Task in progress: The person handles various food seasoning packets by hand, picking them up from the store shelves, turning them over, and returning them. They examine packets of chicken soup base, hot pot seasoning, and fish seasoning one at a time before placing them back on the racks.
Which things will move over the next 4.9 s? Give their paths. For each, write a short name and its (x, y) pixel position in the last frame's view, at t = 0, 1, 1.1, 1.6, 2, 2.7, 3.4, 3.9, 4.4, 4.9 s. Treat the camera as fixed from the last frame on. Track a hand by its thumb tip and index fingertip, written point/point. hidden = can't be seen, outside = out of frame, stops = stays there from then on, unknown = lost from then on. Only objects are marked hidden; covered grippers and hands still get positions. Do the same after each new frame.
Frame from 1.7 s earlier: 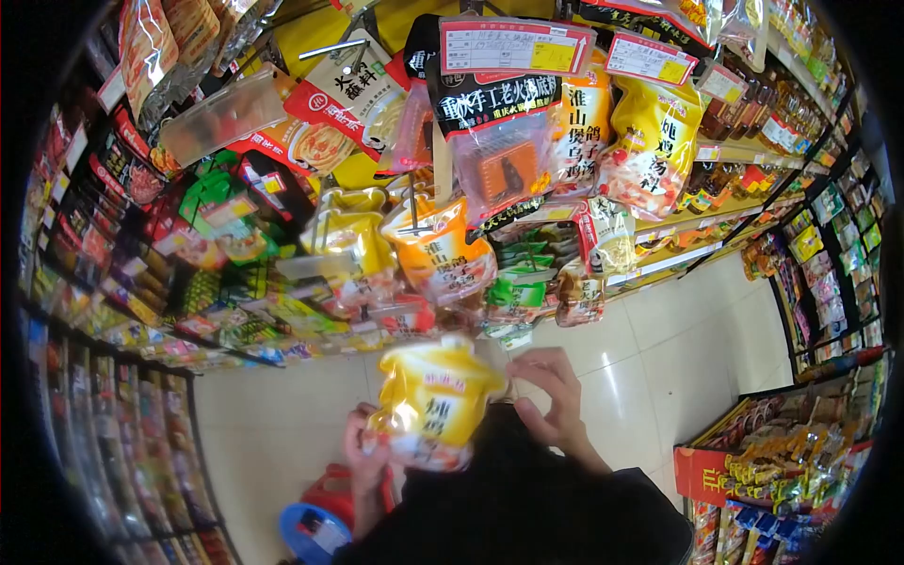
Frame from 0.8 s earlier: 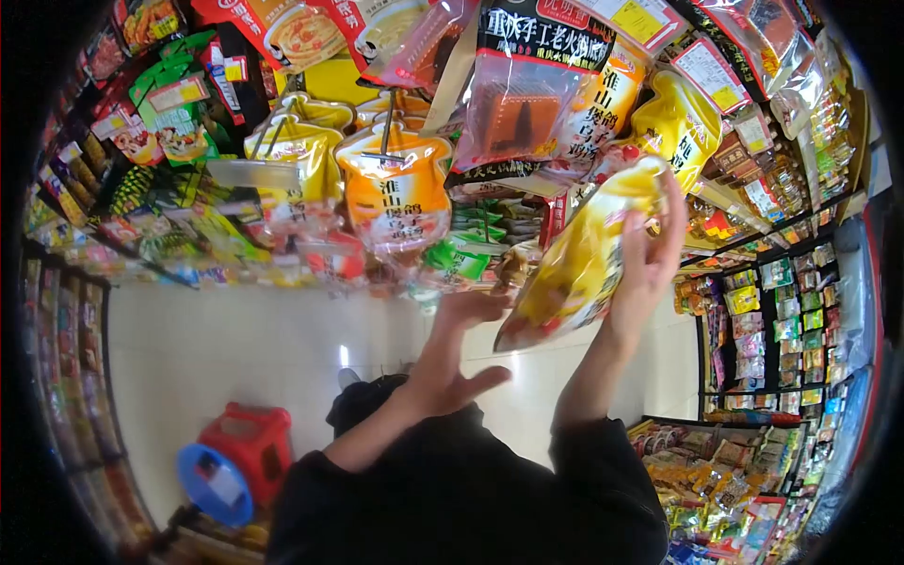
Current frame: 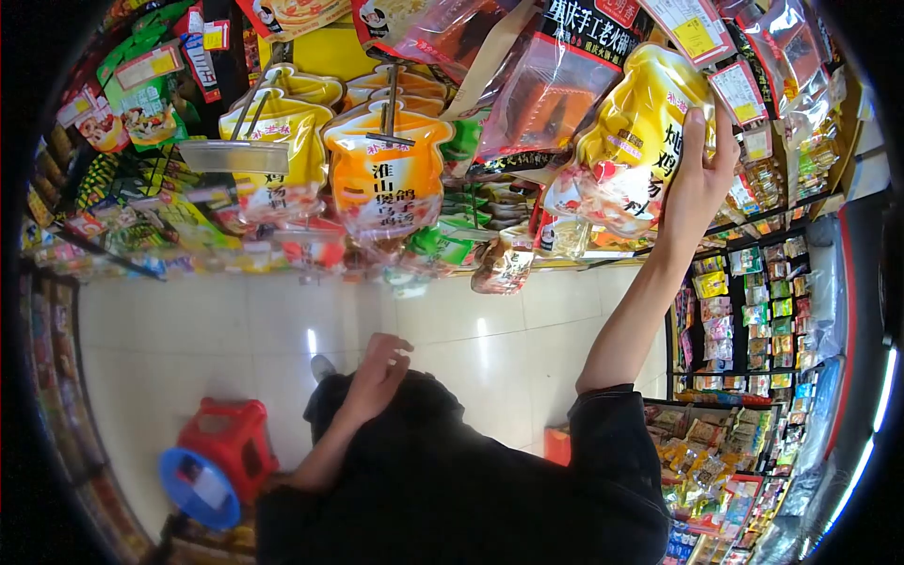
orange yam soup seasoning packet: (386, 175) (386, 175) (386, 175) (386, 175) (389, 197) (436, 298) (468, 233) (477, 227) (459, 211) (474, 206)
left hand: (405, 361)/(410, 349) (350, 325)/(353, 320) (340, 312)/(345, 309) (367, 254)/(361, 242) (373, 247)/(363, 226) (396, 339)/(391, 317) (486, 172)/(485, 160) (498, 172)/(493, 162) (458, 155)/(452, 140) (467, 148)/(468, 138)
right hand: (697, 113)/(712, 97) (695, 182)/(720, 148) (657, 237)/(681, 215) (415, 328)/(408, 321) (440, 319)/(435, 311) (473, 294)/(491, 244) (512, 214)/(522, 191) (507, 214)/(515, 198) (496, 199)/(501, 194) (474, 225)/(492, 199)

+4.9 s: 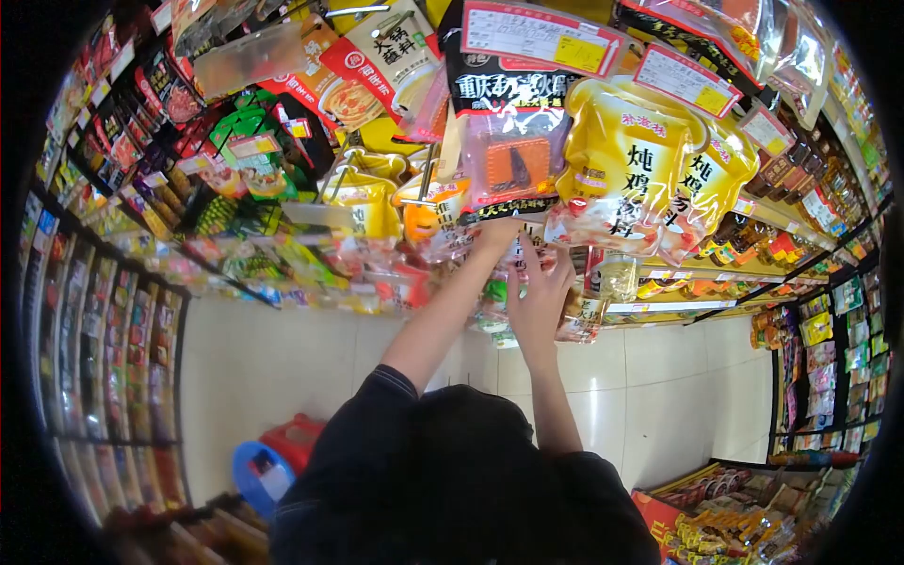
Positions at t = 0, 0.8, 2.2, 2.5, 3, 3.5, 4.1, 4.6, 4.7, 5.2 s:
orange and red hot pot dipping sauce packet: (328, 88) (328, 88) (255, 162) (261, 163) (333, 306) (516, 307) (531, 263) (519, 254) (517, 251) (509, 250)
left hand: (519, 203)/(520, 193) (276, 234)/(271, 231) (202, 110)/(203, 110) (188, 129)/(183, 133) (269, 288)/(259, 290) (490, 278)/(477, 266) (532, 225)/(531, 212) (500, 218)/(498, 211) (498, 215)/(495, 208) (491, 211)/(497, 204)
right hand: (515, 269)/(528, 245) (512, 314)/(512, 296) (492, 362)/(484, 351) (501, 360)/(494, 348) (520, 357)/(519, 343) (533, 315)/(543, 282) (553, 259)/(562, 239) (548, 247)/(551, 245) (546, 247)/(548, 245) (538, 244)/(537, 241)

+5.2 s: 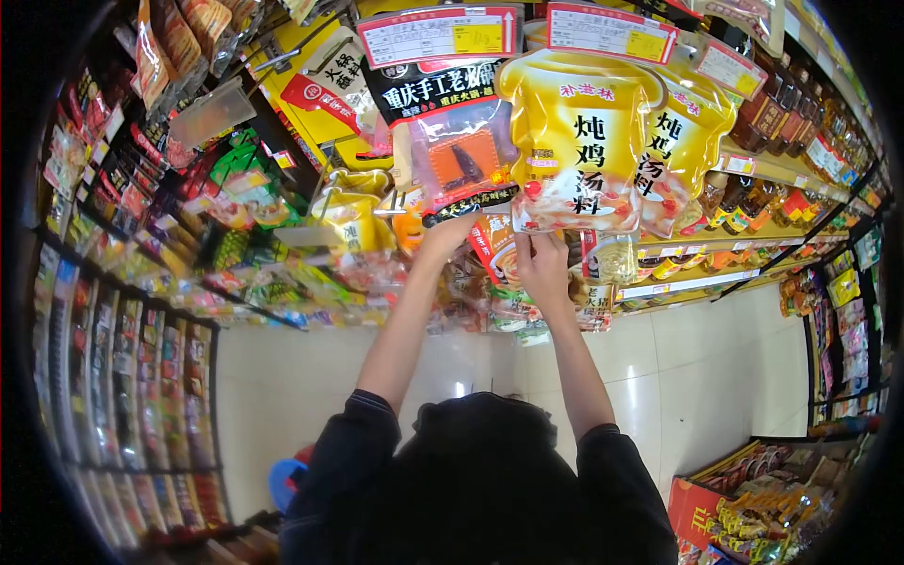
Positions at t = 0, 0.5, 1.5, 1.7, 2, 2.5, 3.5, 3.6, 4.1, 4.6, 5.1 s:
orange and red hot pot dipping sauce packet: (496, 246) (501, 242) (510, 227) (510, 227) (510, 227) (510, 227) (510, 227) hidden hidden hidden hidden
cream and red hot pot dipping sauce packet: (331, 85) (331, 85) (334, 97) (288, 115) (281, 149) (284, 161) (487, 297) (497, 278) (504, 249) (509, 244) (509, 234)
left hand: (473, 209)/(478, 202) (492, 200)/(488, 187) (319, 105)/(319, 100) (267, 99)/(267, 87) (256, 120)/(268, 104) (260, 152)/(275, 135) (465, 295)/(464, 279) (466, 264)/(454, 244) (489, 217)/(486, 211) (487, 212)/(483, 201) (489, 203)/(482, 188)
right hand: (520, 235)/(520, 233) (513, 239)/(530, 220) (486, 364)/(477, 356) (490, 367)/(481, 359) (488, 370)/(478, 362) (489, 369)/(478, 362) (509, 288)/(513, 258) (519, 271)/(523, 242) (521, 236)/(523, 230) (527, 234)/(523, 217) (526, 227)/(530, 215)

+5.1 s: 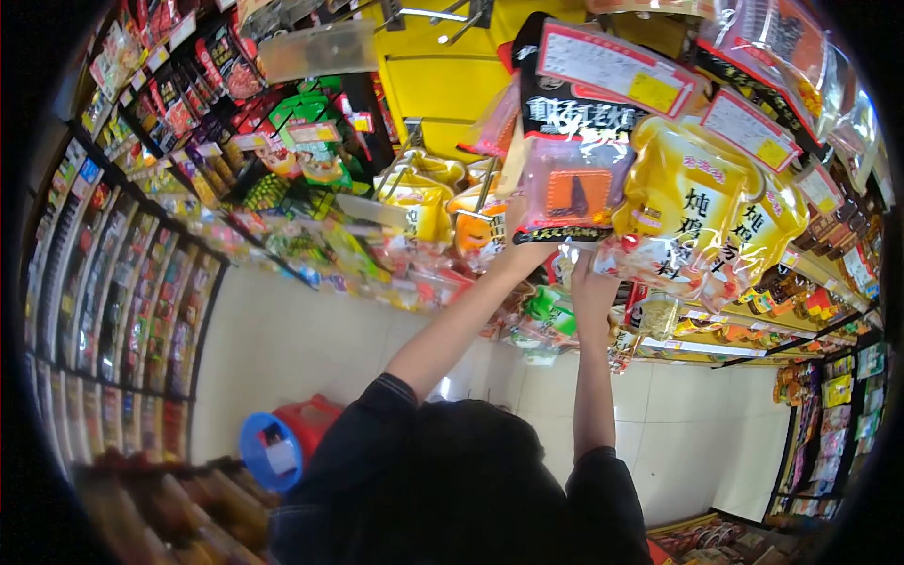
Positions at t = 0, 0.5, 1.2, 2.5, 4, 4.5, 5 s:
orange yam soup seasoning packet: (477, 229) (477, 229) (468, 254) (549, 305) (559, 294) (572, 297) (560, 293)
left hand: (558, 228)/(556, 211) (518, 282)/(522, 263) (454, 219)/(447, 218) (565, 250)/(562, 231) (567, 240)/(558, 199) (567, 241)/(565, 220) (396, 242)/(379, 228)
right hand: (584, 261)/(591, 250) (561, 302)/(571, 278) (532, 328)/(534, 301) (577, 275)/(588, 261) (599, 272)/(611, 264) (580, 340)/(601, 316) (544, 358)/(546, 338)

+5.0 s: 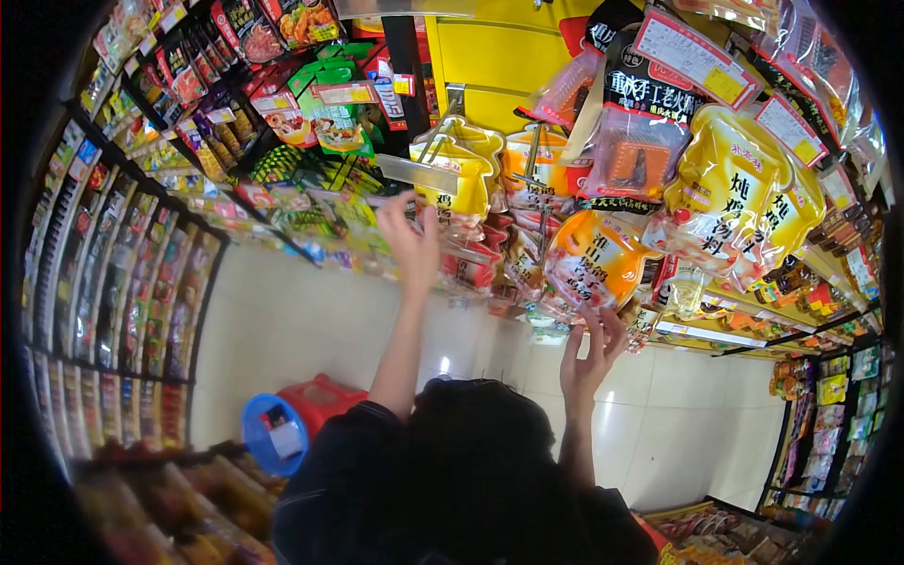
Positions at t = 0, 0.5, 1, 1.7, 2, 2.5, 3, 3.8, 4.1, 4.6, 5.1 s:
yellow chicken soup seasoning packet: (452, 184) (437, 201) (417, 245) (604, 371) (666, 337) (663, 304) (665, 303) (667, 298) stops
yellow chicken soup seasoning packet: (473, 140) (473, 140) (473, 140) (473, 140) (473, 140) (473, 140) (473, 140) (473, 140) (473, 140) (473, 140) (446, 175)
left hand: (433, 209)/(416, 195) (420, 198)/(408, 190) (386, 237)/(387, 227) (583, 385)/(578, 358) (571, 393)/(573, 381) (541, 391)/(542, 387) (542, 389)/(543, 388) (528, 366)/(530, 364) (468, 290)/(474, 290) (431, 187)/(422, 174) (406, 178)/(406, 174)
right hand: (581, 331)/(585, 310) (566, 343)/(568, 324) (565, 339)/(567, 317) (646, 337)/(646, 321) (700, 290)/(698, 281) (706, 262)/(709, 252) (716, 263)/(720, 254) (716, 265)/(725, 258) (723, 273)/(730, 267) (691, 359)/(694, 353) (647, 368)/(647, 362)

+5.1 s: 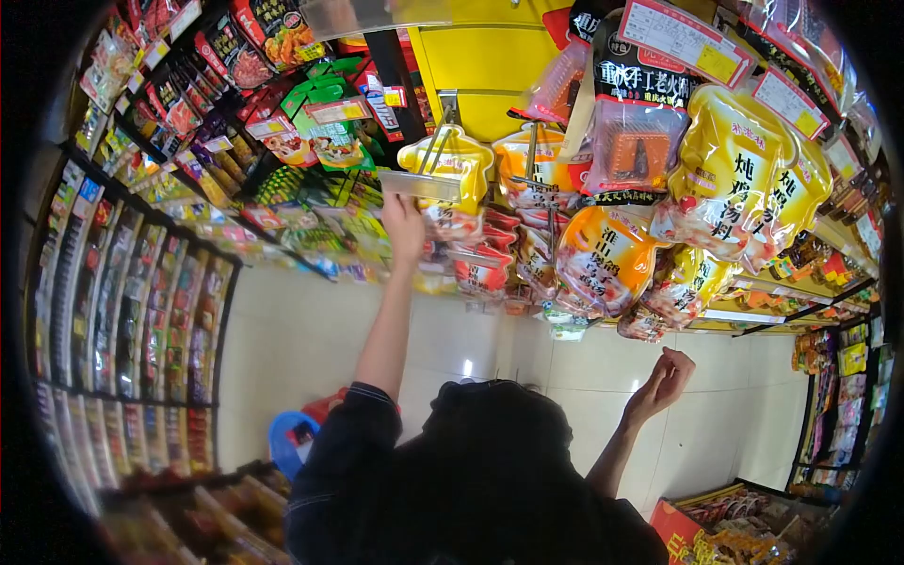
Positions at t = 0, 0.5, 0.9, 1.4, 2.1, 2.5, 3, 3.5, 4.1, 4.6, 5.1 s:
yellow chicken soup seasoning packet: (446, 184) (414, 244) (465, 286) (522, 258) (528, 239) (526, 217) (537, 183) (526, 191) (526, 191) (526, 191) hidden
left hand: (408, 190)/(407, 185) (366, 213)/(368, 217) (413, 267)/(415, 270) (496, 224)/(495, 205) (519, 188)/(512, 183) (520, 168)/(512, 165) (524, 149)/(504, 143) (481, 296)/(480, 288) (325, 321)/(322, 312) (268, 294)/(264, 290) (223, 253)/(223, 251)
right hand: (666, 359)/(665, 353) (609, 341)/(605, 334) (525, 314)/(533, 274) (534, 265)/(550, 226) (530, 244)/(549, 206) (535, 247)/(549, 208) (540, 316)/(531, 305) (476, 354)/(472, 342) (311, 363)/(313, 372) (263, 327)/(266, 338) (220, 285)/(224, 299)

